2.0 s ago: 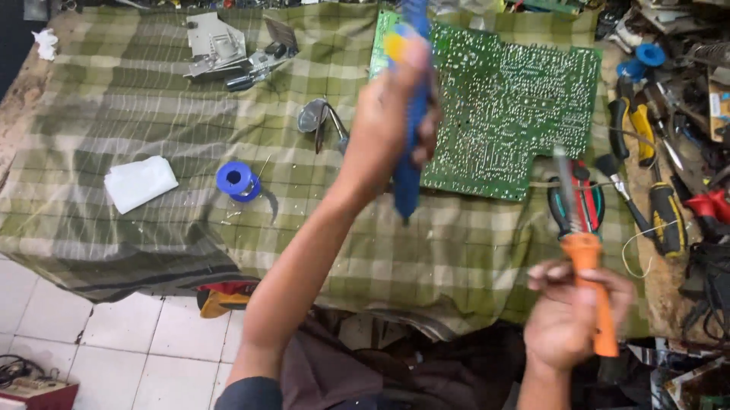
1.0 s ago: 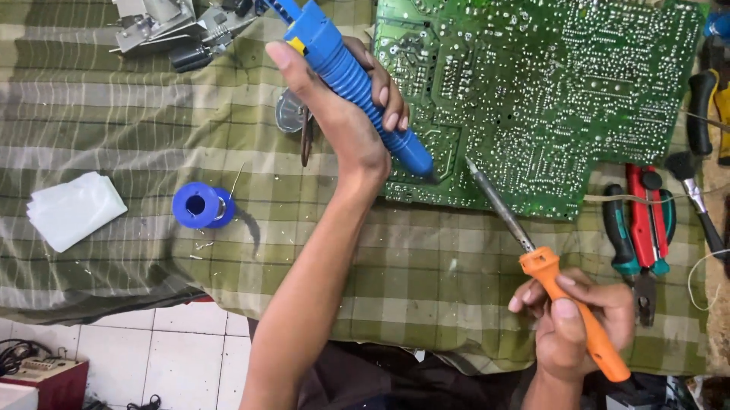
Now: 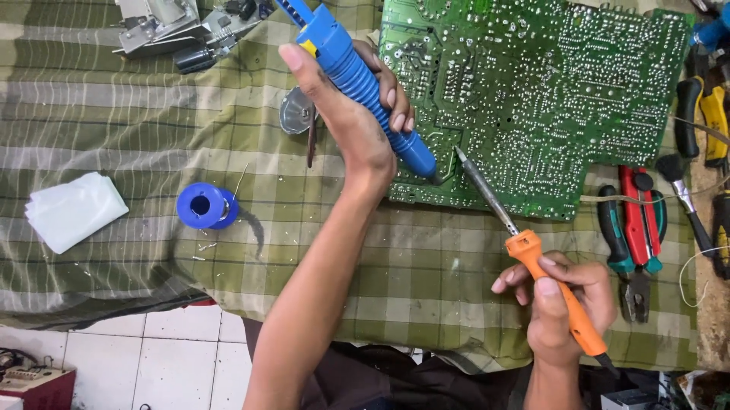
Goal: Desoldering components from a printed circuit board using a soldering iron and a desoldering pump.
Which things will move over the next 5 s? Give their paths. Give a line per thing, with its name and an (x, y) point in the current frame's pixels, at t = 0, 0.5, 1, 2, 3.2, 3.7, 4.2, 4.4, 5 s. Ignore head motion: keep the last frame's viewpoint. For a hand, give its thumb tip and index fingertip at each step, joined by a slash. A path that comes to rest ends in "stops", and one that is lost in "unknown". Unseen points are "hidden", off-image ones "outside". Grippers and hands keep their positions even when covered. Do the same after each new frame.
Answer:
blue desoldering pump: (336, 57) (336, 60) (337, 62) (303, 72) (327, 78) (367, 53) (299, 126) (399, 257) outside
orange soldering iron: (525, 246) (511, 254) (499, 258) (492, 260) (496, 266) (495, 261) (573, 277) (646, 291) outside
left hand: (291, 64)/(379, 77) (290, 67)/(380, 75) (292, 69)/(380, 78) (257, 97)/(351, 75) (283, 107)/(366, 74) (341, 75)/(400, 70) (339, 117)/(349, 117) (402, 282)/(382, 269) outside
right hand: (542, 279)/(548, 272) (519, 290)/(521, 280) (499, 293)/(507, 292) (489, 293)/(503, 301) (491, 300)/(502, 299) (491, 298)/(498, 293) (566, 321)/(555, 291) (643, 347)/(640, 316) outside

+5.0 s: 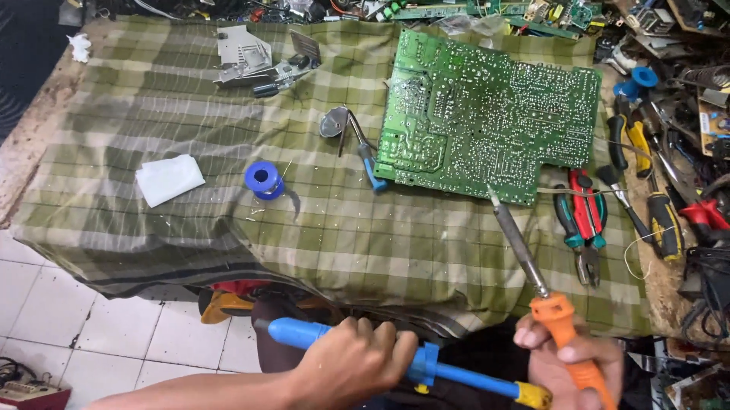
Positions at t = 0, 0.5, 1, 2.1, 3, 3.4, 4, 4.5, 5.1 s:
blue desoldering pump: (401, 358) (431, 341) (422, 50) (364, 54) (364, 55) (363, 57) stops
orange soldering iron: (552, 311) (589, 293) (551, 205) (490, 195) (486, 200) (485, 200) (494, 195) (493, 192) (488, 194)
left hand: (390, 338)/(387, 354) (453, 328)/(426, 336) (411, 35)/(438, 69) (341, 45)/(383, 62) (342, 48)/(384, 66) (341, 50)/(384, 66) (341, 50)/(382, 66) (337, 50)/(381, 66) (336, 59)/(381, 67)
right hand: (585, 397)/(562, 350) (610, 365)/(602, 324) (569, 241)/(567, 225) (506, 216)/(510, 213) (499, 224)/(504, 220) (497, 225)/(501, 222) (514, 214)/(517, 213) (514, 211)/(514, 210) (504, 215)/(509, 213)

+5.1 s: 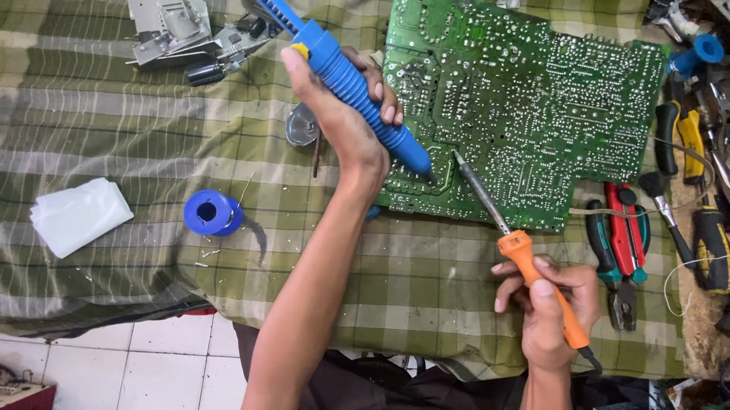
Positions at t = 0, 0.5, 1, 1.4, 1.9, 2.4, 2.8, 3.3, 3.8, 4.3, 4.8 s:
blue desoldering pump: (330, 63) (327, 63) (341, 63) (324, 88) (351, 94) (358, 94) (353, 94) (345, 95) (298, 87) (302, 76) (304, 77)
orange soldering iron: (516, 246) (504, 250) (506, 250) (580, 238) (549, 202) (541, 205) (545, 209) (546, 222) (543, 224) (525, 240) (531, 236)
left hand: (291, 65)/(366, 72) (292, 76)/(366, 69) (308, 83)/(378, 67) (268, 101)/(368, 95) (294, 102)/(392, 106) (299, 101)/(399, 105) (292, 99)/(390, 103) (286, 95)/(373, 97) (258, 105)/(338, 87) (262, 88)/(338, 74) (264, 84)/(338, 71)
right hand: (538, 282)/(544, 275) (517, 289)/(519, 282) (518, 291)/(521, 280) (564, 282)/(560, 274) (498, 242)/(530, 251) (501, 244)/(529, 253) (509, 247)/(534, 259) (514, 264)/(536, 268) (564, 255)/(572, 255) (550, 268)/(557, 265) (560, 260)/(566, 264)

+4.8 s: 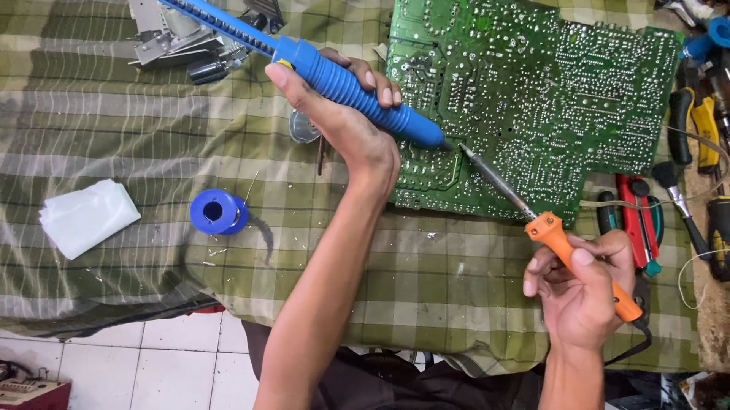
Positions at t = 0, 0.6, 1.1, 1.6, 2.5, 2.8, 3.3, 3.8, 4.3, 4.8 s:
blue desoldering pump: (313, 69) (320, 66) (349, 63) (355, 60) (433, 344) outside outside outside (479, 250) (356, 40)
orange soldering iron: (545, 229) (534, 236) (533, 238) (534, 239) (694, 290) outside outside outside outside (561, 256)
left hand: (273, 78)/(347, 63) (283, 75)/(354, 59) (321, 80)/(384, 64) (333, 72)/(392, 69) (429, 354)/(415, 348) outside outside outside (529, 312)/(501, 284) (314, 48)/(395, 67)
right hand: (576, 253)/(583, 257) (556, 267)/(566, 264) (555, 269)/(562, 268) (554, 271)/(562, 269) (727, 363)/(695, 310) outside outside outside outside (588, 293)/(589, 281)

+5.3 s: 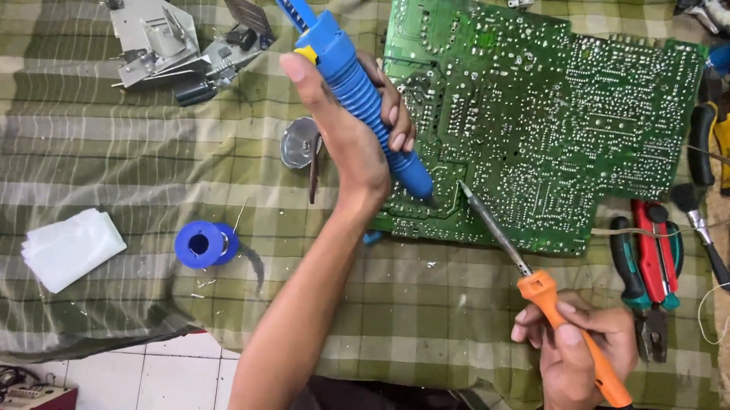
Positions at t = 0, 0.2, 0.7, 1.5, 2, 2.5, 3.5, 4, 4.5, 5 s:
blue desoldering pump: (338, 60) (337, 63) (335, 65) (338, 74) (344, 78) (339, 78) (347, 104) (361, 96) (334, 162) outside
orange soldering iron: (537, 287) (541, 283) (537, 277) (521, 286) (521, 286) (525, 282) (526, 289) (524, 290) (617, 307) outside
left hand: (291, 76)/(382, 89) (294, 76)/(380, 90) (294, 79)/(380, 90) (291, 82)/(381, 95) (296, 86)/(387, 98) (291, 87)/(382, 97) (310, 144)/(392, 107) (328, 131)/(407, 109) (399, 165)/(381, 177) outside
right hand: (564, 326)/(570, 313) (567, 322)/(573, 311) (563, 315)/(574, 305) (521, 329)/(533, 321) (527, 331)/(535, 319) (530, 324)/(538, 313) (528, 330)/(538, 327) (527, 332)/(535, 324) (609, 362)/(595, 327) outside

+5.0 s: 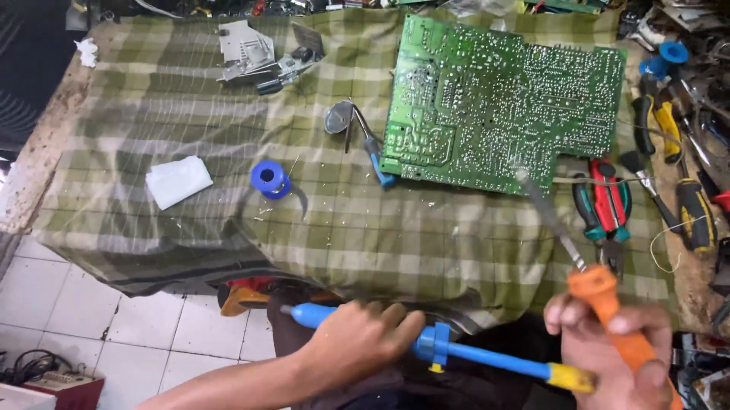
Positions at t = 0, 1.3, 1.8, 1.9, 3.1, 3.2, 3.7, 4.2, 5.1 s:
blue desoldering pump: (416, 341) (300, 232) (275, 206) (276, 202) (283, 199) (284, 197) (301, 185) (376, 60) (387, 73)
orange soldering iron: (593, 285) (525, 150) (530, 121) (576, 57) (551, 114) (545, 117) (632, 91) (673, 84) outside
large green circuit board: (502, 105) (506, 103) (511, 78) (518, 51) (515, 79) (511, 93) (514, 103) stops
left hand: (398, 324)/(399, 330) (319, 233)/(317, 259) (270, 198)/(298, 214) (273, 196)/(300, 212) (279, 194)/(306, 209) (278, 193)/(307, 207) (276, 182)/(325, 199) (401, 53)/(384, 65) (404, 62)/(393, 75)
right hand: (651, 365)/(617, 325) (490, 202)/(513, 172) (507, 155)/(513, 147) (522, 100)/(545, 89) (508, 161)/(537, 141) (504, 169)/(534, 150) (596, 133)/(609, 124) (668, 123)/(676, 107) outside

